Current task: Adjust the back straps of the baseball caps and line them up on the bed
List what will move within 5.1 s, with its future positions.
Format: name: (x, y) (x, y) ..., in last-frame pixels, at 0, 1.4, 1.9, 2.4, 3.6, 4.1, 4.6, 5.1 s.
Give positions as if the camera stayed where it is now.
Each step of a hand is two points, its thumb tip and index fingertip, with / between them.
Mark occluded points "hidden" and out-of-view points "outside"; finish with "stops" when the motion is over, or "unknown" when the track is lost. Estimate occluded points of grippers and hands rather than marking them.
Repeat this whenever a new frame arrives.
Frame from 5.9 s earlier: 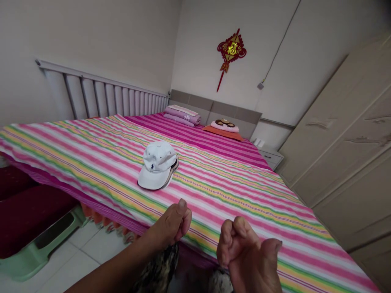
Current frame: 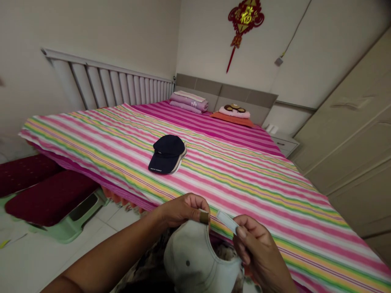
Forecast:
white baseball cap: (197, 259) (199, 262) (202, 265) stops
left hand: (207, 217)/(208, 218) (214, 223)/(215, 221) (213, 229)/(217, 217) (215, 234)/(218, 219) (219, 229)/(221, 219) stops
right hand: (236, 225)/(232, 227) (224, 226)/(227, 236) (228, 224)/(230, 235) (229, 224)/(229, 234) (230, 223)/(230, 235) (226, 224)/(227, 237) (224, 223)/(223, 233) (224, 223)/(224, 236)

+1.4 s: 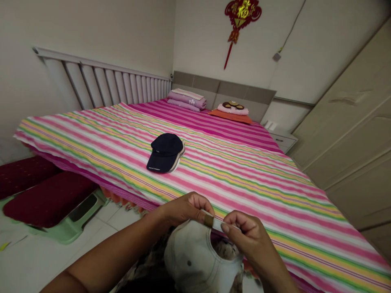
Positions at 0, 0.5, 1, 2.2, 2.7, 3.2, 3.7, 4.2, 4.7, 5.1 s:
left hand: (211, 219)/(213, 218) (210, 226)/(214, 214) (213, 231)/(216, 216) (216, 225)/(219, 216) (215, 227)/(217, 216) (214, 222)/(217, 215) (214, 224)/(217, 215) (214, 224)/(215, 215) (213, 224)/(214, 214) (210, 223)/(215, 214)
right hand: (221, 222)/(225, 232) (225, 221)/(227, 231) (226, 220)/(227, 231) (227, 220)/(227, 232) (224, 221)/(225, 233) (222, 220)/(221, 230) (222, 220)/(222, 232) (219, 229)/(221, 222) stops

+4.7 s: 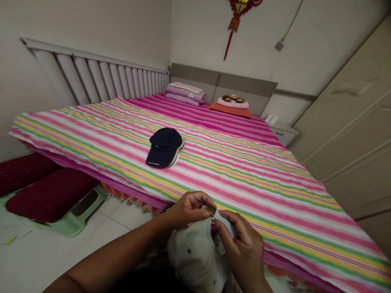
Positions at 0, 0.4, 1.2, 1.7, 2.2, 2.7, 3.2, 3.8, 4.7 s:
white baseball cap: (195, 255) (195, 255) (199, 258) (198, 256) (197, 255) (198, 254) (198, 254) (205, 256) (212, 256)
left hand: (212, 216)/(214, 207) (209, 215)/(215, 207) (214, 219)/(221, 211) (212, 217)/(217, 211) (210, 216)/(212, 211) (211, 217)/(214, 212) (210, 217)/(214, 212) (224, 214)/(225, 210) (218, 214)/(219, 212)
right hand: (219, 221)/(219, 213) (217, 221)/(219, 214) (219, 218)/(220, 229) (219, 218)/(219, 226) (217, 217)/(218, 227) (216, 218)/(217, 227) (216, 218)/(216, 230) (232, 209)/(234, 220) (233, 214)/(233, 234)

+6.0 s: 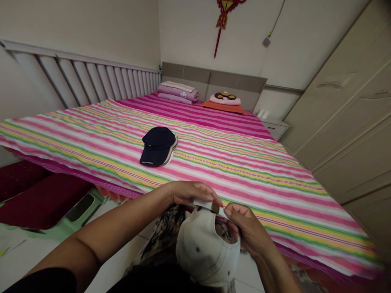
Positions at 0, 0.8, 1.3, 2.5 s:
white baseball cap: (206, 247) (208, 249) (207, 251) (212, 242)
left hand: (213, 204)/(220, 205) (220, 217)/(220, 207) (220, 209)/(215, 214) (212, 193)/(208, 196)
right hand: (224, 207)/(230, 222) (228, 207)/(232, 224) (228, 205)/(235, 229) (239, 205)/(233, 214)

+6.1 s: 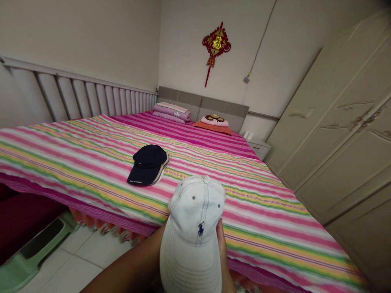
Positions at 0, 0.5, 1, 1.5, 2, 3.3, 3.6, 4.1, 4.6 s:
white baseball cap: (193, 230) (192, 233) (207, 235) (213, 235) (215, 236) (208, 227) (216, 231) (229, 230) (232, 227)
right hand: (218, 216)/(202, 213) (221, 210)/(203, 204) (237, 213)/(216, 205) (237, 218)/(225, 208) (234, 215)/(228, 208) (238, 255)/(228, 242) (241, 259)/(233, 247) (256, 259)/(247, 248) (260, 262)/(250, 250)

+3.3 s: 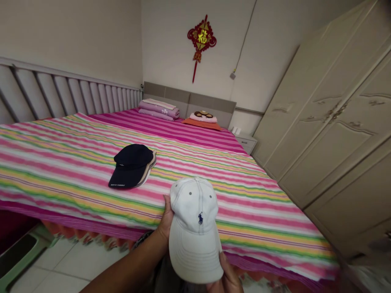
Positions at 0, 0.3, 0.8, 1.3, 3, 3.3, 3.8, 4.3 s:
white baseball cap: (195, 226) (202, 229) (215, 226) (219, 223) (236, 185) stops
right hand: (223, 250)/(214, 238) (227, 253)/(220, 242) (241, 252)/(234, 242) (245, 254)/(236, 243) (245, 200)/(243, 198) (239, 203)/(239, 202) stops

